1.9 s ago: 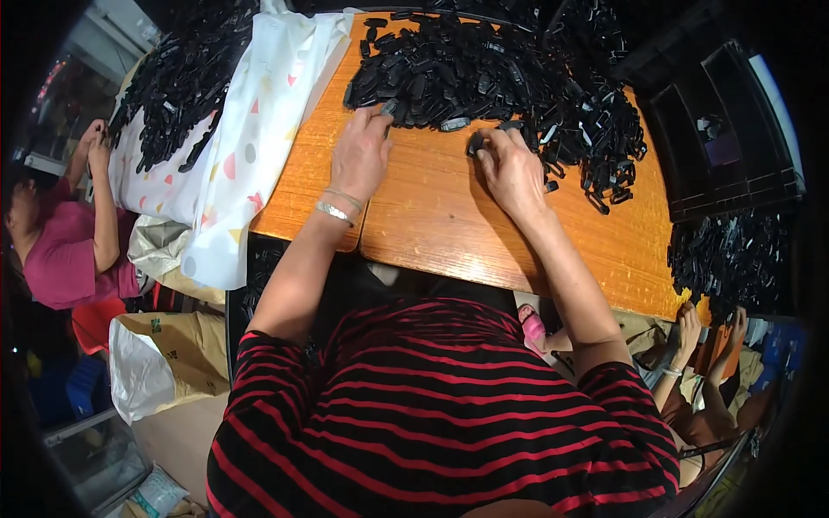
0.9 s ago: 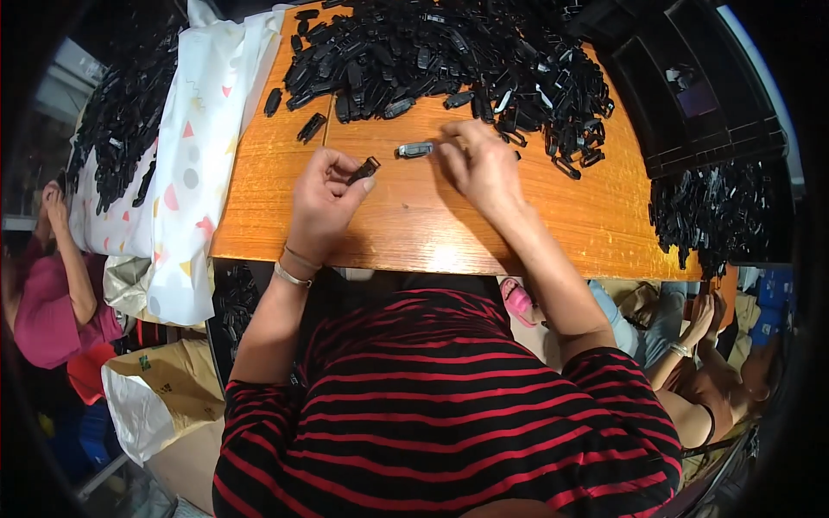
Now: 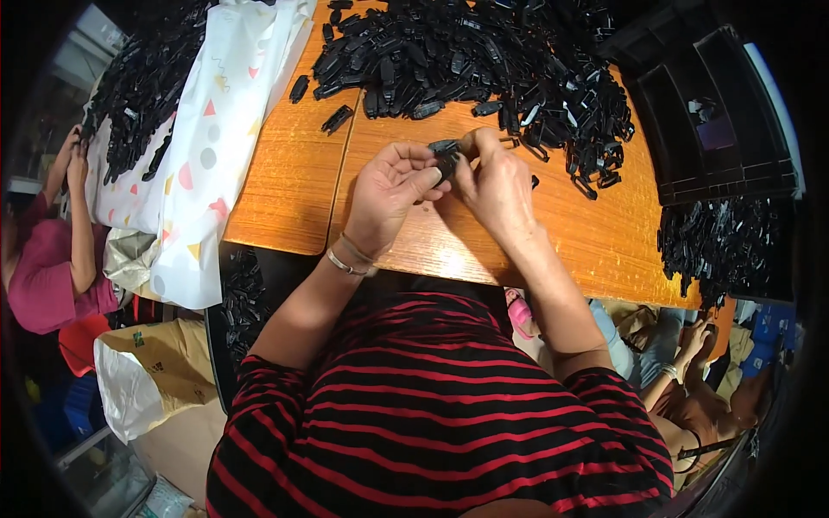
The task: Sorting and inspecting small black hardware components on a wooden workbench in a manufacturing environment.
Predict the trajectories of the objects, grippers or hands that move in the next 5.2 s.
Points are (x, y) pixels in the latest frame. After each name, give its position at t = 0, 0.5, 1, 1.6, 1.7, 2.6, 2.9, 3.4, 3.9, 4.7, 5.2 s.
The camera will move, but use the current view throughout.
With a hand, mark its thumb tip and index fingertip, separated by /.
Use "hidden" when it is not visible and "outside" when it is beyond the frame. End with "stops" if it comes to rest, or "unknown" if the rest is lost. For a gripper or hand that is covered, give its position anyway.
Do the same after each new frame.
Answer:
black oval plastic cover: (443, 166) (417, 157) (414, 156) hidden hidden hidden hidden hidden hidden hidden hidden
black oval plastic cover: (443, 146) (443, 146) (443, 146) (443, 146) (443, 146) (439, 147) (420, 151) (414, 148) (410, 153) (401, 154) (404, 173)
black plastic buckle frame: (508, 142) (508, 142) (508, 142) (508, 142) (508, 142) (489, 136) (463, 144) (448, 145) (436, 150) (426, 151) (421, 173)
left hand: (433, 170)/(437, 162) (413, 170)/(419, 149) (411, 169)/(416, 145) (412, 173)/(423, 185) (418, 178)/(425, 192) (435, 154)/(431, 137) (432, 148)/(437, 146) (418, 150)/(424, 133) (419, 155)/(420, 125) (411, 158)/(413, 134) (412, 172)/(418, 149)
right hand: (462, 157)/(471, 152) (432, 174)/(433, 145) (431, 174)/(433, 150) (399, 204)/(414, 164) (400, 207)/(415, 169) (480, 151)/(479, 125) (456, 148)/(464, 135) (446, 157)/(451, 141) (449, 153)/(443, 148) (431, 169)/(435, 149) (420, 188)/(430, 166)

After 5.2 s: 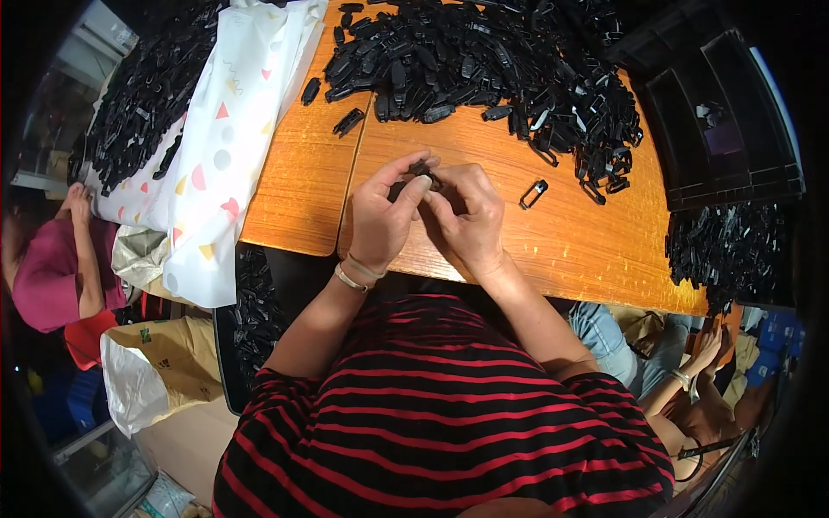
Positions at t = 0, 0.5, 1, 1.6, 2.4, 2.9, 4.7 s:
black oval plastic cover: (348, 122) (348, 122) (347, 118) (413, 141) (409, 150) (404, 186) hidden
black plastic buckle frame: (532, 194) (532, 194) (518, 189) (430, 148) (418, 157) (425, 194) hidden
left hand: (420, 176)/(426, 152) (427, 177)/(439, 183) (353, 121)/(339, 107) (418, 155)/(421, 144) (413, 161)/(413, 142) (393, 174)/(407, 174) (400, 156)/(411, 138)
right hand: (428, 191)/(438, 169) (413, 212)/(430, 181) (530, 199)/(524, 178) (436, 152)/(433, 134) (424, 170)/(429, 148) (395, 204)/(401, 166) (502, 170)/(514, 150)

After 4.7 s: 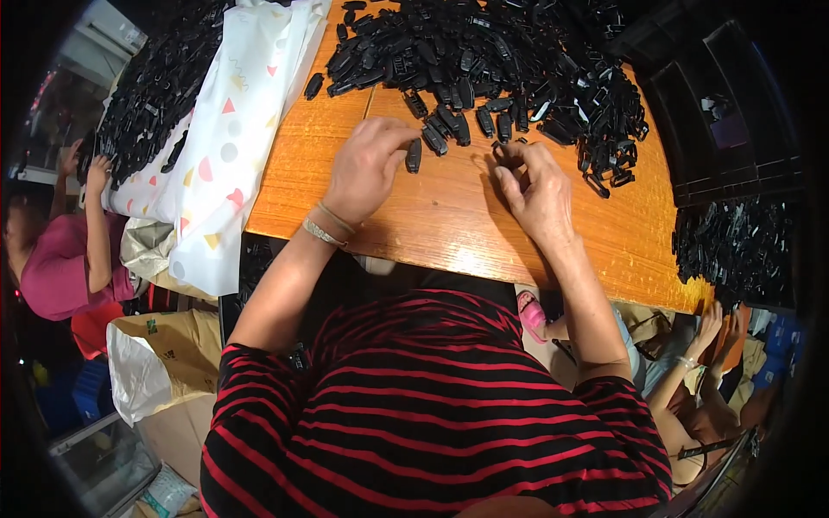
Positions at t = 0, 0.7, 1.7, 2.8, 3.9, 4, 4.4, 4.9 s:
black plastic buckle frame: (503, 155) (466, 177) (444, 161) hidden hidden hidden hidden hidden
black oval plastic cover: (434, 140) (434, 140) (434, 140) (437, 138) (444, 153) (441, 153) (441, 153) (429, 171)
black plastic buckle frame: hidden (515, 151) (515, 151) hidden (463, 156) (463, 154) (455, 153) (442, 178)
left hand: (402, 148)/(412, 130) (401, 150)/(393, 143) (426, 168)/(430, 147) (431, 150)/(432, 142) (444, 166)/(446, 145) (441, 165)/(444, 145) (441, 166)/(445, 145) (425, 170)/(437, 162)
right hand: (504, 163)/(517, 143) (466, 190)/(476, 173) (441, 173)/(447, 154) (496, 163)/(502, 147) (468, 165)/(464, 141) (466, 165)/(466, 141) (459, 167)/(461, 144) (431, 190)/(447, 160)

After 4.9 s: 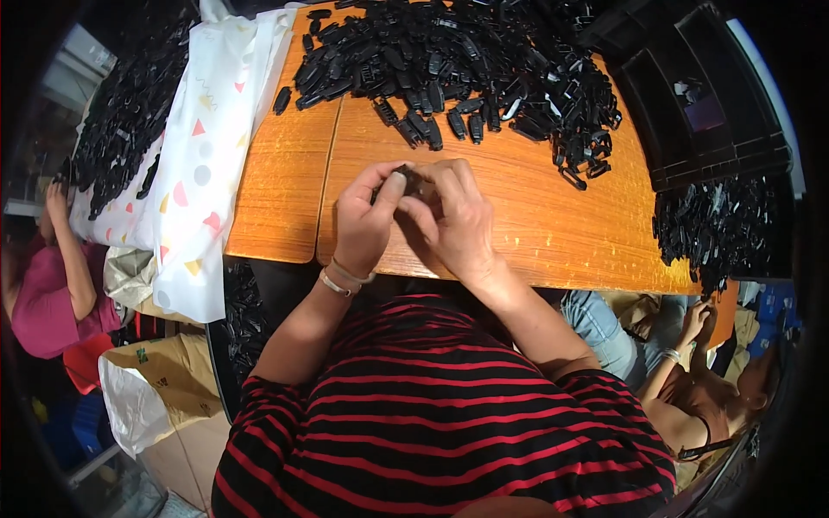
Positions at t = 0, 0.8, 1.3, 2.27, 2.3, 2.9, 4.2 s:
black oval plastic cover: (404, 179) (240, 273) hidden hidden hidden hidden hidden
black plastic buckle frame: hidden hidden hidden (449, 188) (449, 188) (435, 180) (416, 179)
left hand: (400, 177)/(412, 169) (260, 290)/(250, 289) (332, 220)/(329, 213) (401, 169)/(399, 153) (402, 169)/(399, 152) (401, 172)/(402, 155) (407, 180)/(413, 158)
right hand: (408, 197)/(421, 166) (577, 164)/(591, 155) (535, 157)/(549, 139) (466, 193)/(461, 173) (467, 193)/(462, 173) (459, 184)/(462, 166) (416, 195)/(422, 171)

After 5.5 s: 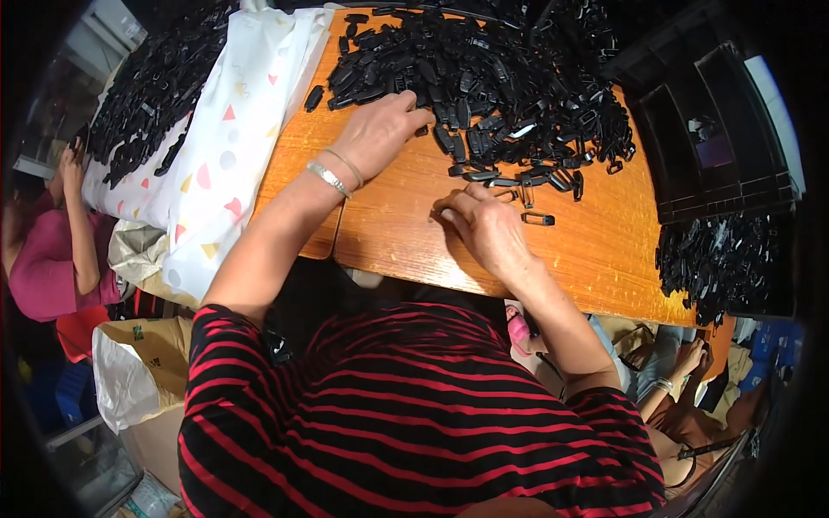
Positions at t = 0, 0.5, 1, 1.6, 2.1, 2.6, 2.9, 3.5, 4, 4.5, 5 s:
black oval plastic cover: (422, 127) (405, 138) (412, 143) (421, 159) (415, 181) (345, 245) hidden hidden hidden hidden hidden
black plastic buckle frame: (443, 214) (440, 218) (443, 168) (438, 162) (425, 190) hidden hidden hidden hidden hidden hidden
black plastic buckle frame: hidden hidden hidden hidden (505, 197) (505, 197) (500, 197) (489, 196) (479, 195) (480, 189) (458, 168)
left hand: (409, 129)/(420, 122) (401, 142)/(400, 129) (405, 156)/(405, 135) (419, 167)/(422, 147) (407, 177)/(421, 166) (342, 220)/(348, 234) (298, 246)/(300, 230) (415, 144)/(433, 142) (416, 145)/(409, 138) (418, 155)/(417, 141) (436, 169)/(441, 154)
right hand: (445, 215)/(443, 204) (451, 228)/(450, 209) (442, 184)/(450, 168) (438, 178)/(447, 162) (419, 200)/(435, 168) (373, 250)/(375, 211) (466, 189)/(470, 178) (452, 216)/(456, 206) (482, 206)/(491, 197) (488, 204)/(493, 185) (457, 182)/(464, 160)

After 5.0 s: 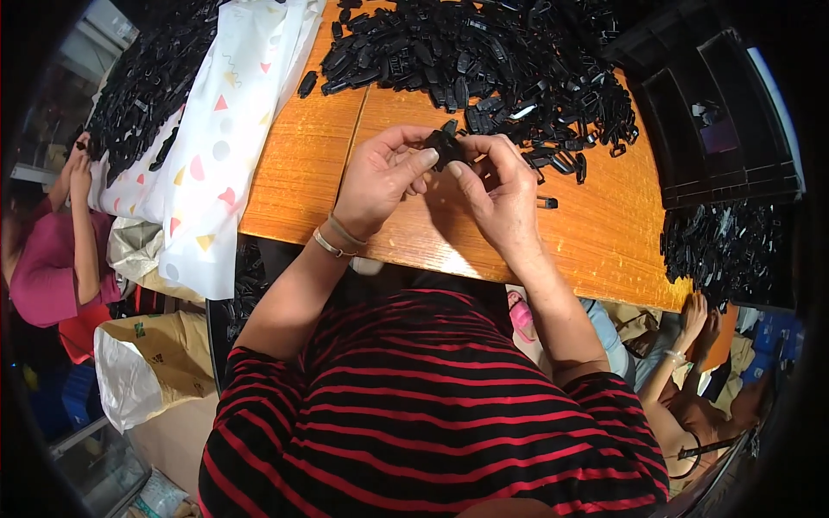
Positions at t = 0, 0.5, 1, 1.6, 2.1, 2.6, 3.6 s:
black oval plastic cover: (438, 145) (405, 177) (369, 214) hidden hidden hidden hidden
black plastic buckle frame: (455, 150) (421, 182) (382, 221) hidden hidden hidden hidden
black oval plastic cover: (448, 127) (448, 127) (448, 127) (448, 127) (439, 144) (432, 140) (424, 149)
black plastic buckle frame: (455, 144) (455, 144) (455, 144) (452, 150) (453, 164) (452, 141) (439, 156)
left hand: (433, 153)/(437, 137) (433, 170)/(440, 145) (354, 198)/(374, 208) (402, 153)/(410, 138) (427, 141)/(428, 132) (432, 150)/(432, 133) (421, 160)/(427, 141)
right hand: (455, 166)/(461, 143) (438, 179)/(448, 157) (357, 237)/(368, 185) (467, 171)/(470, 165) (471, 179)/(477, 173) (452, 151)/(454, 127) (438, 168)/(445, 153)

